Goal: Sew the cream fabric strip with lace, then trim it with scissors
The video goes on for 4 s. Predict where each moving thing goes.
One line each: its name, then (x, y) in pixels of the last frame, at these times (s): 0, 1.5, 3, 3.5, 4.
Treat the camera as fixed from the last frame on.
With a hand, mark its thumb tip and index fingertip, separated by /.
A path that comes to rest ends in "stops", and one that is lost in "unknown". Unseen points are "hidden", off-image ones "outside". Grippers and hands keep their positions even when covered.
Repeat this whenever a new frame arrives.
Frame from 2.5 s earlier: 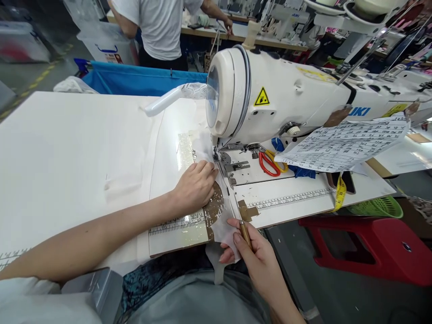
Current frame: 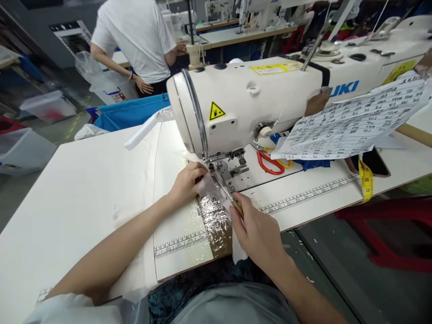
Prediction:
cream sheer fabric piece: (213, 189) (209, 183) (224, 209) (226, 203) (231, 220)
wooden-handled awl: (233, 201) (222, 186) hidden hidden hidden
left hand: (209, 175)/(208, 179) (212, 174)/(209, 176) (204, 192)/(216, 181) (200, 188)/(215, 178) (202, 185)/(214, 176)
right hand: (235, 206)/(232, 197) (228, 195)/(223, 188) unknown

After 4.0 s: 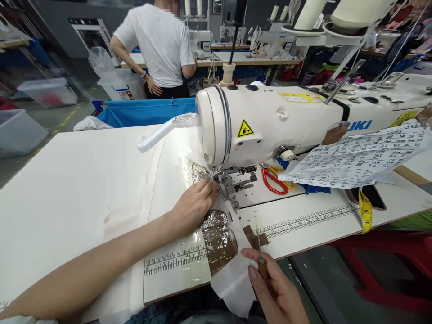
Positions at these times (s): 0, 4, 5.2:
cream sheer fabric piece: (233, 238) (218, 221) (212, 209)
left hand: (206, 196)/(218, 189) (205, 190)/(211, 189) (217, 181)/(212, 186)

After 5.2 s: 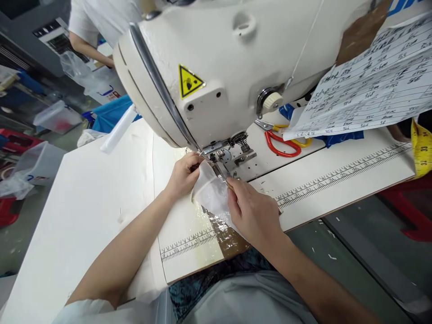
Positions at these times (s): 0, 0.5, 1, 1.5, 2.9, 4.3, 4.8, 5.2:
cream sheer fabric piece: (211, 193) (211, 190) (211, 190) (212, 190) (212, 189) (227, 212) (229, 212) (229, 206)
wooden-handled awl: (228, 184) (226, 181) (225, 181) (226, 177) (226, 176) (246, 229) (244, 220) (240, 218)
left hand: (209, 162)/(208, 168) (210, 162)/(208, 168) (207, 164)/(207, 168) (205, 167)/(206, 167) (203, 166)/(204, 165) (211, 186)/(219, 171) (218, 193)/(219, 173) (219, 198)/(222, 178)
right hand: (233, 188)/(227, 182) (233, 188)/(227, 180) (232, 186)/(227, 178) (231, 188)/(227, 178) (231, 187)/(227, 178) (255, 236)/(242, 223) (255, 228)/(246, 228) (254, 224)/(252, 236)

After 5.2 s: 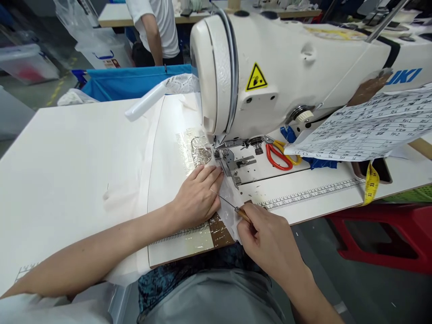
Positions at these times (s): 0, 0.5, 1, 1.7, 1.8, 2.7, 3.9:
cream sheer fabric piece: (228, 200) (220, 191) (218, 190) (211, 162) (209, 160) (203, 154) (198, 146)
wooden-handled awl: (239, 212) (231, 200) (237, 203) (271, 213) (271, 213) (270, 213) (223, 205)
left hand: (220, 191)/(224, 174) (215, 182)/(220, 166) (216, 181)/(219, 170) (222, 191)/(224, 175) (220, 190)/(224, 176) (221, 195)/(224, 175) (218, 185)/(219, 168)
right hand: (251, 218)/(247, 227) (240, 205)/(240, 213) (230, 211)/(222, 209) (258, 214)/(254, 219) (258, 213)/(256, 223) (258, 213)/(256, 223) (220, 197)/(215, 186)

